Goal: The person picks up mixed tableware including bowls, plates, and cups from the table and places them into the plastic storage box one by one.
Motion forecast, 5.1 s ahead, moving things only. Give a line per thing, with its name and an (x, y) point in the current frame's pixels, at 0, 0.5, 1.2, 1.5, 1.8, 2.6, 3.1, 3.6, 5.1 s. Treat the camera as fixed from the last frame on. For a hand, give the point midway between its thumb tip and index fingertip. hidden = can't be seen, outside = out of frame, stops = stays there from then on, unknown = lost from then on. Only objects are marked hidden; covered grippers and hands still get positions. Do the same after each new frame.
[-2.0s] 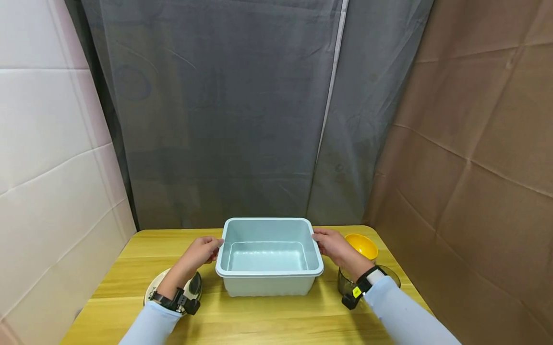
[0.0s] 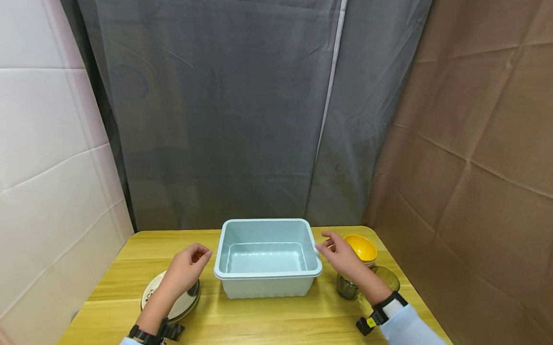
white plate with dark green patch: (170, 296) (170, 296) (170, 296) (170, 296) (170, 296) (171, 294) (169, 293) (166, 293) (172, 282)
left hand: (217, 254) (214, 275) (229, 302) (225, 300) (195, 288) (152, 295) (148, 293) (144, 289) (154, 273)
right hand: (325, 241) (335, 262) (320, 292) (320, 295) (320, 297) (323, 296) (325, 297) (326, 297) (330, 281)

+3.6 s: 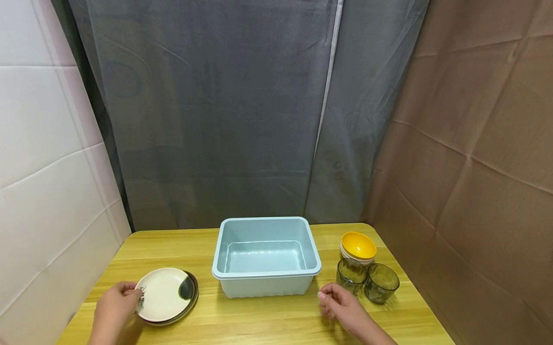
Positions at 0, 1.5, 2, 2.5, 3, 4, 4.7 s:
white plate with dark green patch: (164, 294) (169, 283) (196, 275) (230, 276) (255, 276) (267, 277) (270, 272)
left hand: (142, 290) (152, 274) (181, 264) (215, 262) (239, 263) (251, 262) (238, 256)
right hand: (325, 296) (329, 279) (318, 272) (302, 274) (295, 267) (299, 266) (301, 262)

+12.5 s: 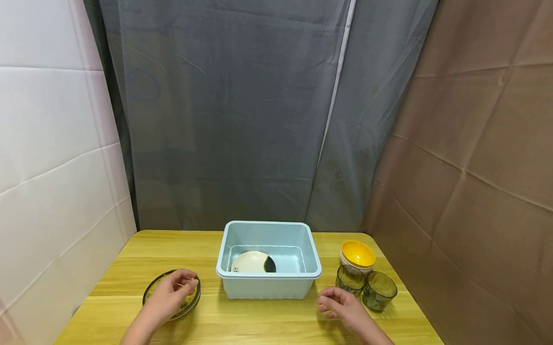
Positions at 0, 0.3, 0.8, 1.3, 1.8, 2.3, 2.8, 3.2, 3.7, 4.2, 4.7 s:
yellow patterned plate with brown rim: (172, 295) (172, 295) (172, 294) (168, 293) (165, 291) (168, 276) (181, 273) (207, 279) (237, 287) (258, 294) (267, 298)
left hand: (203, 279) (164, 282) (154, 300) (148, 297) (147, 286) (147, 273) (165, 268) (193, 269) (223, 275) (243, 281) (251, 284)
right hand: (326, 297) (325, 300) (326, 301) (326, 302) (330, 297) (338, 287) (336, 284) (327, 285) (308, 289) (295, 287) (294, 292)

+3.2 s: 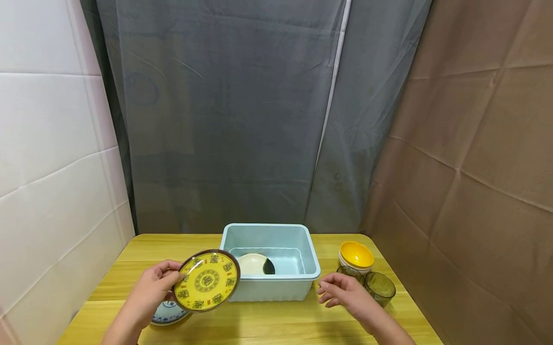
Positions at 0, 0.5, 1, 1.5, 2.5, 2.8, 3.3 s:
yellow patterned plate with brown rim: (206, 281) (236, 288) (257, 294) (266, 298) (269, 294) (273, 289) (280, 267)
left hand: (192, 272) (223, 277) (242, 283) (250, 285) (249, 281) (239, 278) (217, 278)
right hand: (326, 285) (307, 290) (294, 288) (293, 293) (296, 292) (301, 288) (308, 264)

